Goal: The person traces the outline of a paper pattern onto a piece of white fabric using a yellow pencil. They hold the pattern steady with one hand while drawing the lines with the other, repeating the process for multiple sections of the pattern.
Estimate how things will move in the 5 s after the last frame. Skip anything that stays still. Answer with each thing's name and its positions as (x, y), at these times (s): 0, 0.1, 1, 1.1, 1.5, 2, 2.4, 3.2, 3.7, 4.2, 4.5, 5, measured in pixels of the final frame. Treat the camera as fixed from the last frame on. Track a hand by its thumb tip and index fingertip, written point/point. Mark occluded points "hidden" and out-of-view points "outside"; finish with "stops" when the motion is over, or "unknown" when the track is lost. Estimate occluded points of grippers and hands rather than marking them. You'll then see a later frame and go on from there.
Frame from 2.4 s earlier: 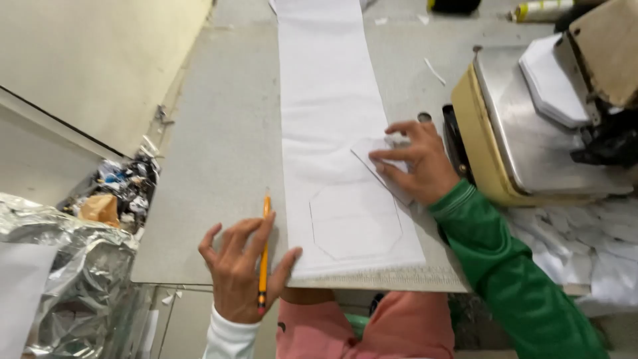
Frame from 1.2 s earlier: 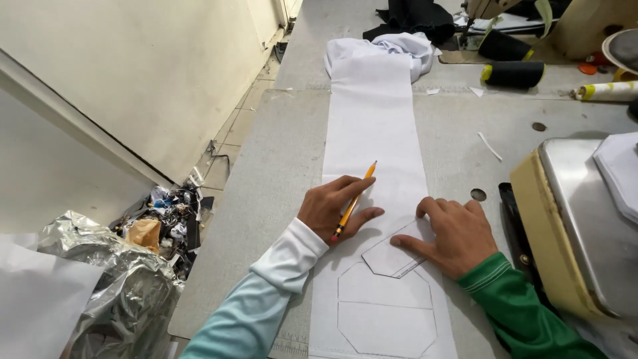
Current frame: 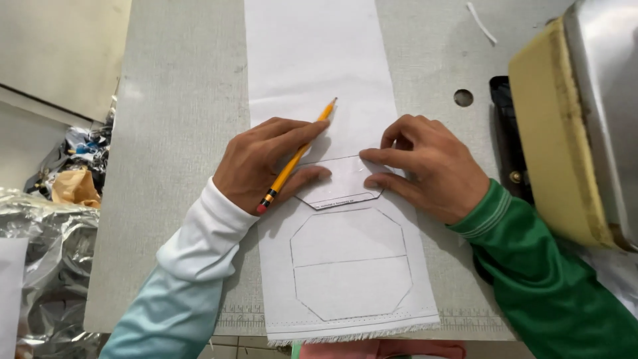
left hand: (329, 173)/(324, 124) (325, 186)/(326, 129) (317, 191)/(321, 132) (316, 191)/(320, 131) (313, 188)/(319, 133) (314, 199)/(320, 130) stops
right hand: (367, 183)/(364, 155) (367, 189)/(364, 158) (374, 195)/(368, 160) stops

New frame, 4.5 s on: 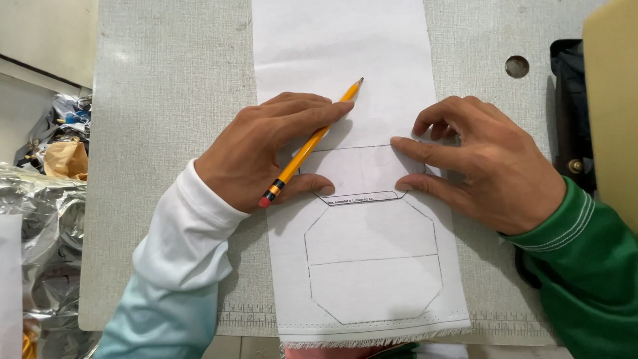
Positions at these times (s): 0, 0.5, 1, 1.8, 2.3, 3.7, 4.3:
yellow pencil: (312, 142) (314, 145) (313, 145) (332, 190) (357, 207) (477, 270) (471, 268)
left hand: (337, 188)/(349, 109) (334, 190)/(349, 111) (334, 191)/(348, 113) (349, 185)/(382, 167) (322, 175)/(408, 144) (322, 186)/(379, 157) (349, 187)/(381, 191)
right hand: (402, 186)/(398, 145) (402, 184)/(399, 147) (404, 185)/(398, 147) (401, 178)/(390, 135) (408, 173)/(408, 156) (462, 194)/(401, 192) (456, 195)/(399, 196)

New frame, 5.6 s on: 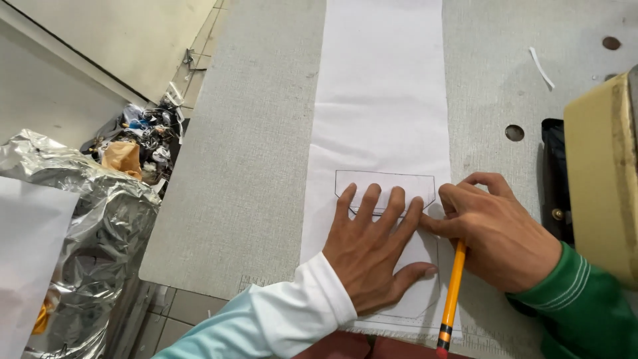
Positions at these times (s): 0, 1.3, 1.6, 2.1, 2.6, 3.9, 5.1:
yellow pencil: (457, 274) (412, 163) (412, 162) (412, 161) (464, 160) (471, 217) (468, 228)
left hand: (435, 270)/(416, 200) (438, 294)/(415, 211) (436, 291)/(415, 209) (439, 290)/(416, 206) (440, 291)/(418, 205) (447, 291)/(423, 206) (379, 212)/(415, 219)
right hand: (449, 236)/(420, 221) (370, 163)/(371, 163) (369, 166)/(371, 165) (370, 163)/(372, 163) (412, 165)/(414, 171) (441, 201)/(427, 195) (440, 211)/(426, 197)

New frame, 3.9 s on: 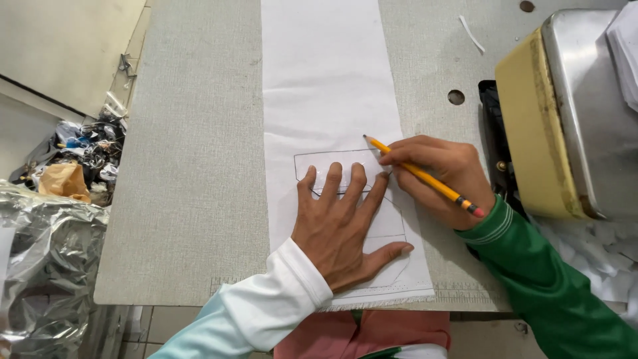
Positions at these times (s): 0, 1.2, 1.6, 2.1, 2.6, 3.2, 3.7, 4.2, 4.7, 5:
yellow pencil: (424, 176) (424, 188) (419, 188) (455, 171) (437, 204) (432, 211) (464, 212) (438, 202) (465, 222) (463, 166)
left hand: (412, 249)/(380, 173) (341, 187)/(375, 188) (344, 181)/(376, 189) (337, 182)/(372, 189) (340, 186)/(366, 194) (337, 190)/(358, 198) (330, 187)/(348, 201) (332, 190)/(349, 201) (344, 182)/(348, 193) (343, 186)/(353, 198)
right hand: (395, 165)/(382, 161) (398, 177)/(382, 165) (391, 168)/(384, 169) (419, 147)/(406, 146) (405, 175)/(404, 164) (404, 186)/(400, 170) (437, 194)/(426, 169) (401, 178)/(398, 164) (434, 203)/(427, 182) (418, 171)/(415, 177)

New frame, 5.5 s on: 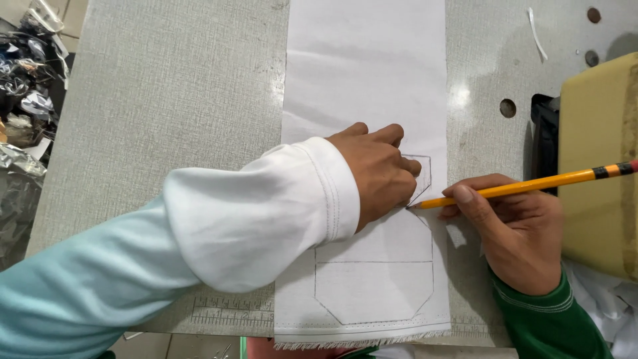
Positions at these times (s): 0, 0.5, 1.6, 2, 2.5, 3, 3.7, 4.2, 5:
yellow pencil: (526, 185) (525, 174) (459, 186) (439, 190) (445, 190) (441, 182) (440, 177) (442, 179) (410, 183)
left hand: (367, 193)/(380, 201) (376, 193)/(380, 202) (411, 178)/(426, 168) (404, 187)/(399, 179) (366, 187)/(390, 200) (374, 174)/(390, 187) (351, 174)/(367, 173) (357, 173)/(372, 174) (355, 170)/(370, 169)
right hand: (460, 188)/(451, 196) (455, 182)/(449, 190) (451, 173)/(444, 174) (415, 190)/(440, 180) (410, 192)/(441, 190) (415, 185)/(434, 182) (417, 182)/(432, 181) (417, 184)/(429, 183) (400, 188)/(397, 184)

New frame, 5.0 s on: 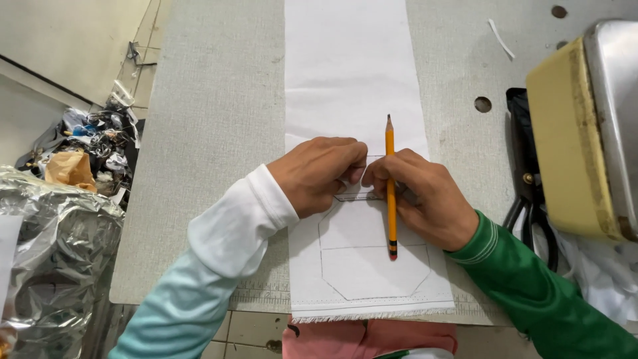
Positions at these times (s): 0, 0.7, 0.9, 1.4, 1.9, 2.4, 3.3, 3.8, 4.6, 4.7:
yellow pencil: (391, 187) (378, 186) (355, 171) (311, 188) (184, 206) (272, 218) (284, 229) (283, 241) (280, 224) (281, 218)
left hand: (344, 182)/(354, 179) (362, 175)/(381, 154) (331, 176)/(352, 146) (321, 182)/(313, 162) (229, 156)/(270, 131) (303, 179)/(305, 173) (305, 178)/(309, 178) (305, 189)/(308, 188) (308, 178)/(307, 178) (308, 172)/(306, 175)
right hand: (386, 194)/(377, 189) (391, 187)/(367, 182) (392, 187)/(375, 188) (376, 184)/(332, 189) stops

